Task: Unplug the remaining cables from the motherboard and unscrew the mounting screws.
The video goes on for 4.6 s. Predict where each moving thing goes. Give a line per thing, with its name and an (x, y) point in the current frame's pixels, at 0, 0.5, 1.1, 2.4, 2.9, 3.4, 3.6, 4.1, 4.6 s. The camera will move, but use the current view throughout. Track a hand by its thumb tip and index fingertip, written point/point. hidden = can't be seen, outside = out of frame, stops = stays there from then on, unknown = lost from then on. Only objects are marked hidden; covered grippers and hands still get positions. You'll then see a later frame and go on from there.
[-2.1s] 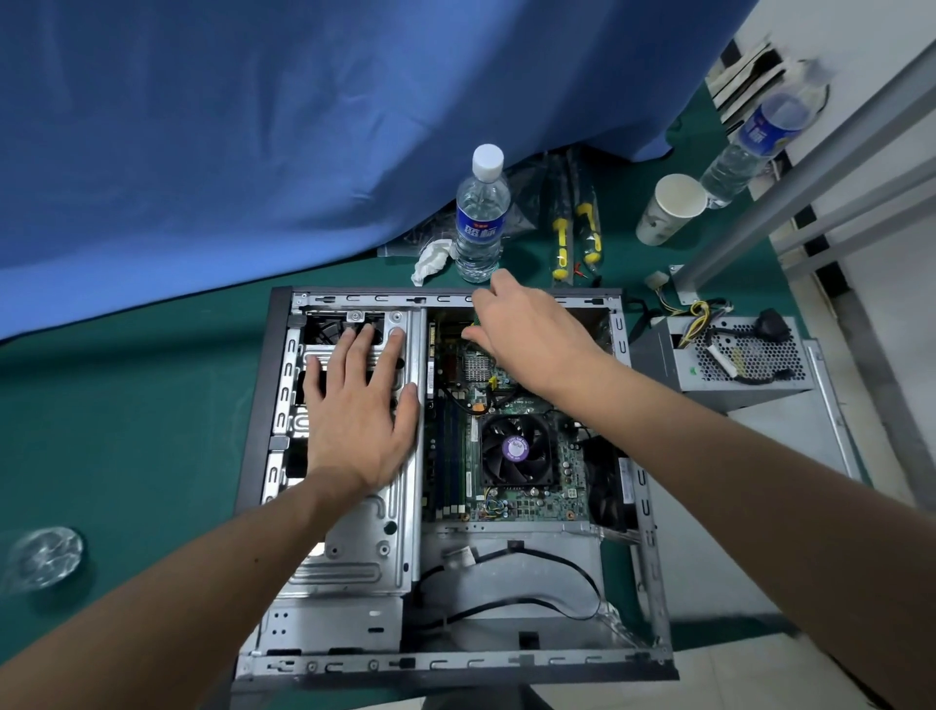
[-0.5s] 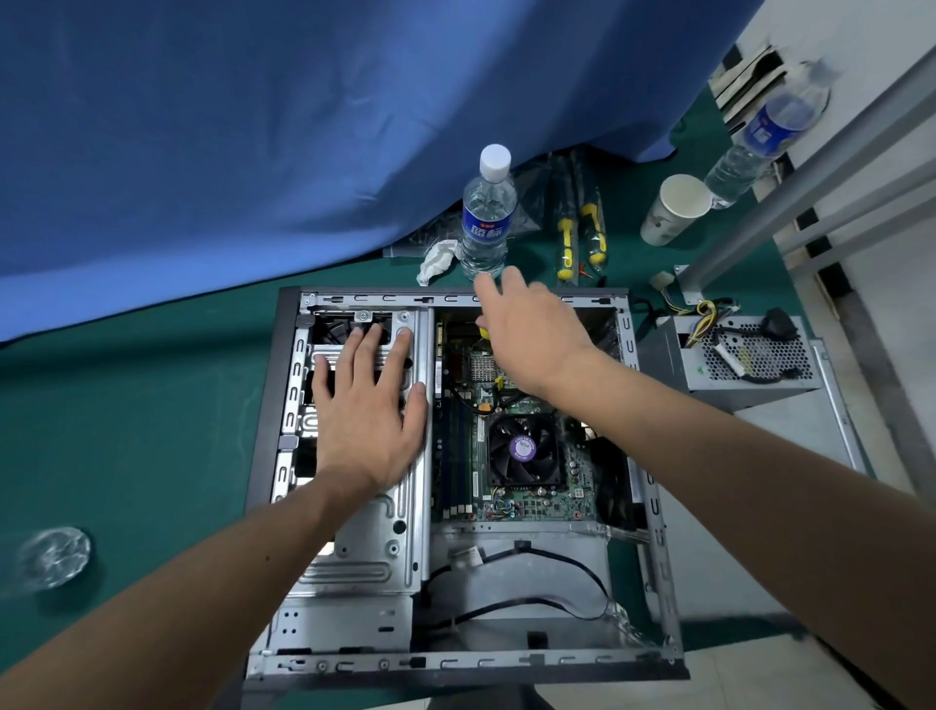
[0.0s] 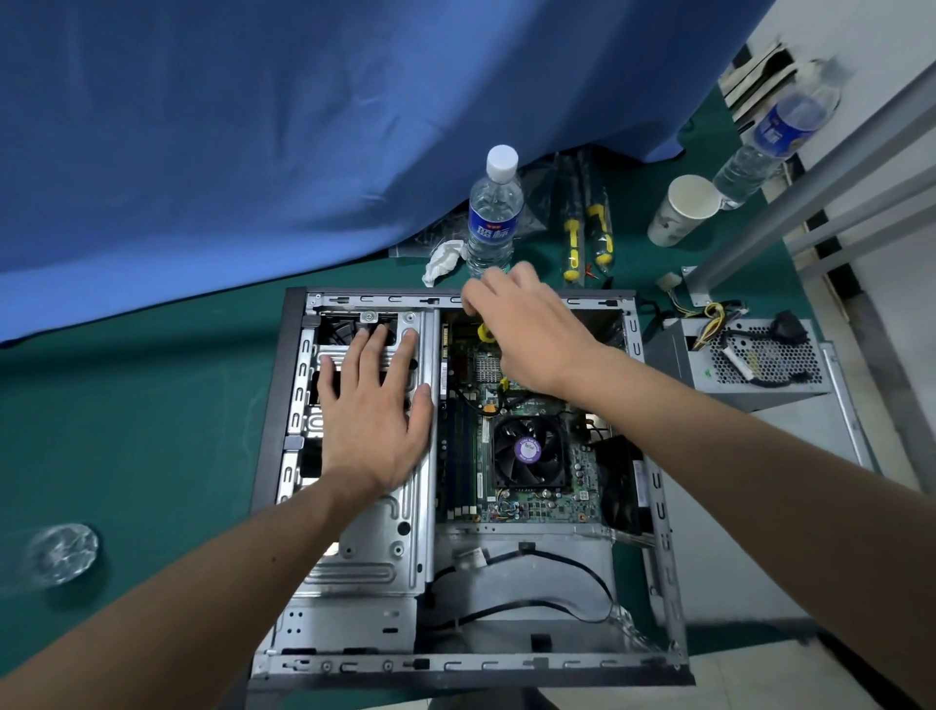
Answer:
green and yellow screwdriver: (486, 332) (487, 335) hidden (497, 328) (512, 330) (500, 323) stops
right hand: (512, 335)/(476, 304) (490, 337)/(495, 299) (504, 334)/(473, 303) (515, 335)/(494, 299) (516, 329)/(524, 303) (485, 318)/(516, 302) (528, 343)/(506, 320) (499, 327)/(507, 302) (503, 306)/(515, 289)

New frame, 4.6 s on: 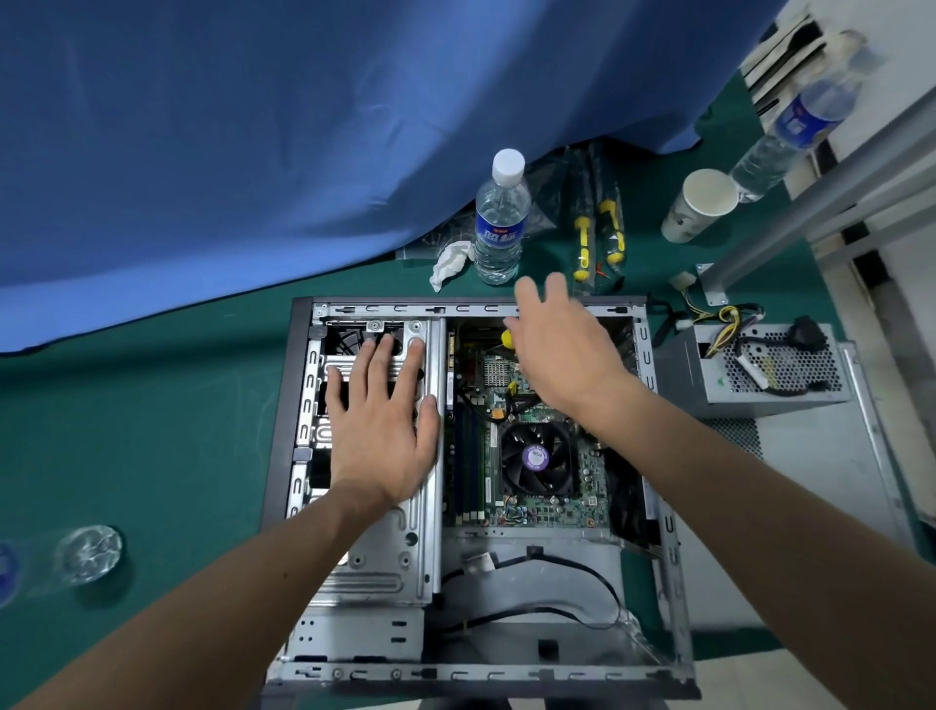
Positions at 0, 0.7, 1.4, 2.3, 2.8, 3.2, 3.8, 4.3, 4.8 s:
green and yellow screwdriver: (509, 338) (504, 339) (522, 351) (535, 354) (541, 356) (540, 359) (541, 355) (543, 351) (602, 390)
right hand: (509, 316)/(521, 298) (508, 338)/(512, 313) (555, 367)/(533, 340) (558, 361)/(556, 338) (564, 364)/(566, 341) (562, 364)/(564, 345) (564, 350)/(570, 341) (570, 346)/(575, 335) (655, 391)/(650, 385)

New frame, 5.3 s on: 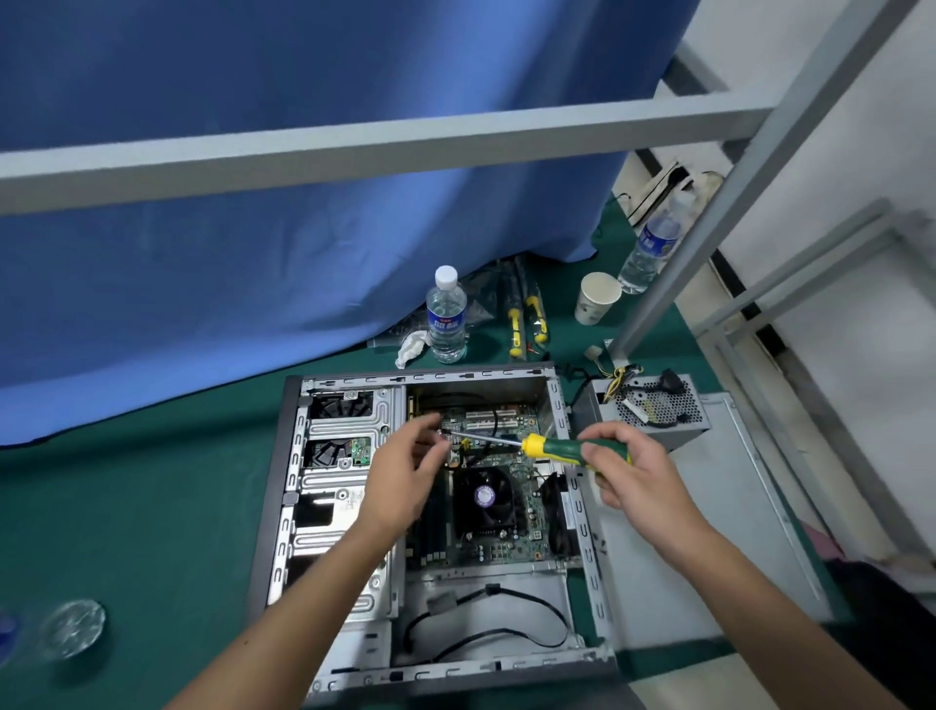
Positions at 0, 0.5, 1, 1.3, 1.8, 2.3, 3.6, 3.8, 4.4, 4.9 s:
green and yellow screwdriver: (535, 445) (548, 496) (512, 508) (543, 507) (649, 539) (594, 543) (465, 525) (406, 533) (392, 504) (394, 504)
small mounting screw: (443, 430) (455, 485) (474, 550) hidden hidden hidden hidden hidden hidden hidden
left hand: (446, 444)/(443, 420) (455, 495)/(456, 494) (481, 558)/(478, 557) (491, 569)/(494, 524) (422, 525)/(395, 467) (421, 527)/(395, 467) (386, 554)/(391, 519) (388, 552)/(400, 553) (398, 519)/(376, 518) (397, 523)/(377, 520)
right hand: (584, 449)/(577, 445) (521, 586)/(512, 548) (477, 551)/(481, 554) (515, 556)/(517, 561) (620, 572)/(624, 581) (593, 572)/(592, 576) (482, 548)/(484, 536) (411, 580)/(424, 556) (641, 567)/(632, 557) (590, 557)/(581, 557)

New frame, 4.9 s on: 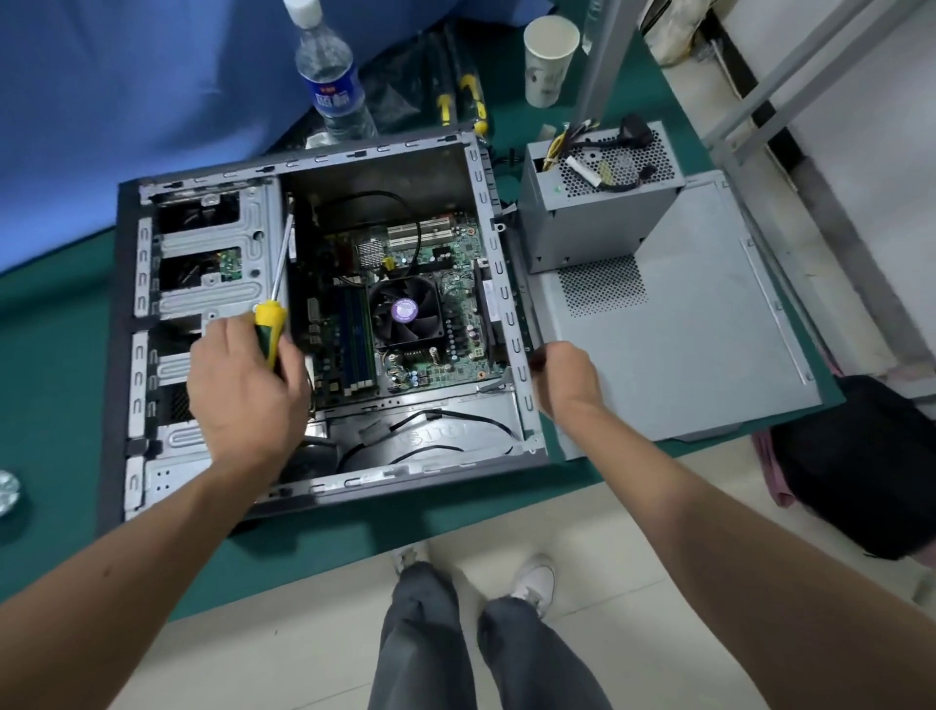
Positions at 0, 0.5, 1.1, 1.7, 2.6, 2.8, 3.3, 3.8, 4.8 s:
right hand: (542, 369)/(532, 372) (543, 358)/(531, 360) (542, 356)/(539, 365) (502, 317)/(473, 274) (328, 385)/(333, 392) (330, 370)/(329, 374) (326, 393)/(328, 390) (331, 391)/(345, 391) (304, 386)/(314, 386)

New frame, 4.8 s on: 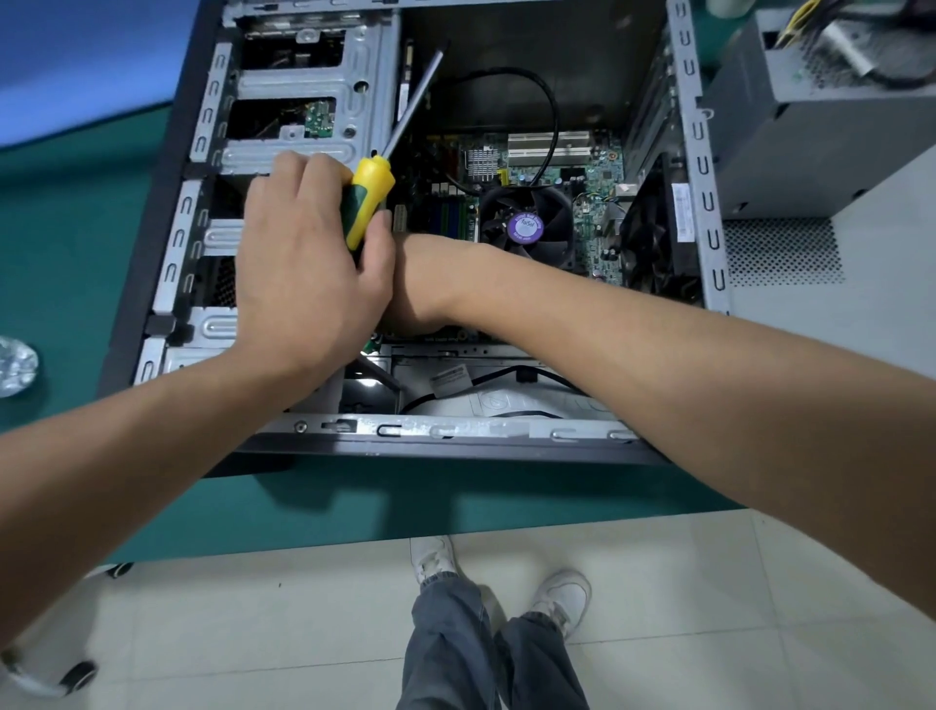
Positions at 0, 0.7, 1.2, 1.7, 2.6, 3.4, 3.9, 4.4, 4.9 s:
right hand: (378, 302)/(388, 307) (376, 294)/(394, 302) (384, 288)/(401, 302) (387, 294)/(403, 309) (393, 293)/(408, 309) (388, 295)/(405, 307) (391, 296)/(403, 307) (396, 299)/(410, 303) (415, 317)/(419, 322)

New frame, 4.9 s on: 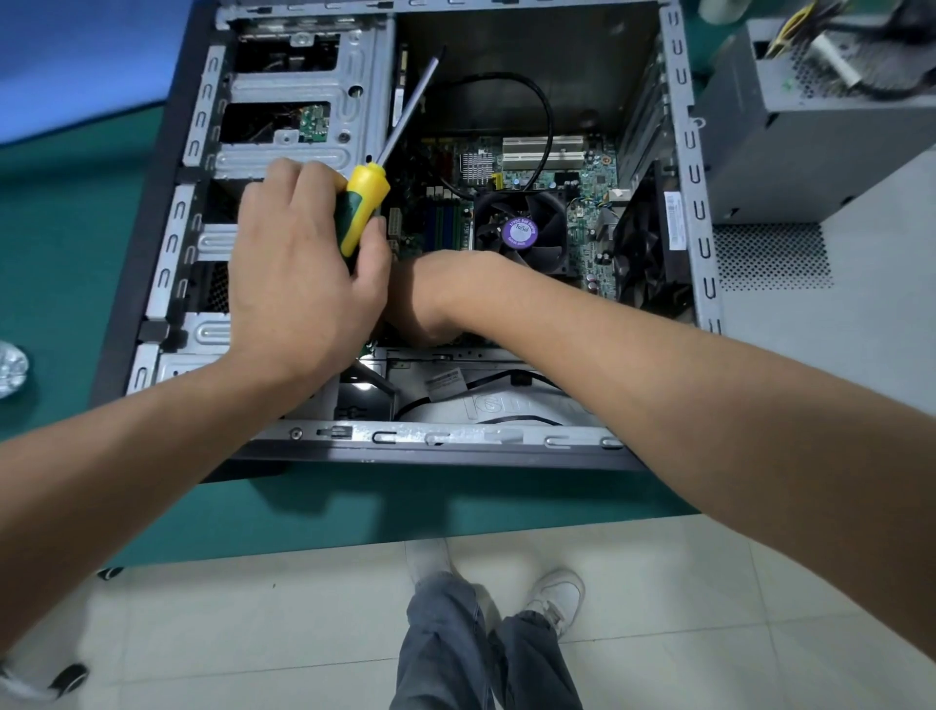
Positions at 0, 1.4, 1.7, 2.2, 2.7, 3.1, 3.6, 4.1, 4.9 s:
green and yellow screwdriver: (369, 182) (369, 215) (365, 218) (362, 217) (376, 229) (387, 234) (375, 238) (362, 230) (329, 212)
short metal screwdriver bit: hidden hidden hidden hidden (759, 286) (783, 170) hidden hidden hidden
left hand: (365, 210)/(328, 202) (374, 212)/(343, 213) (375, 213)/(344, 213) (375, 216)/(343, 211) (371, 214)/(344, 211) (371, 219)/(348, 214) (372, 216)/(351, 209) (362, 204)/(339, 213) (317, 179)/(264, 139)
right hand: (410, 321)/(415, 325) (737, 299)/(701, 281) (691, 361)/(656, 343) (732, 344)/(701, 325) (748, 277)/(742, 246) (775, 194)/(773, 159) (677, 323)/(648, 324) (748, 243)/(722, 227) (640, 110)/(694, 24)

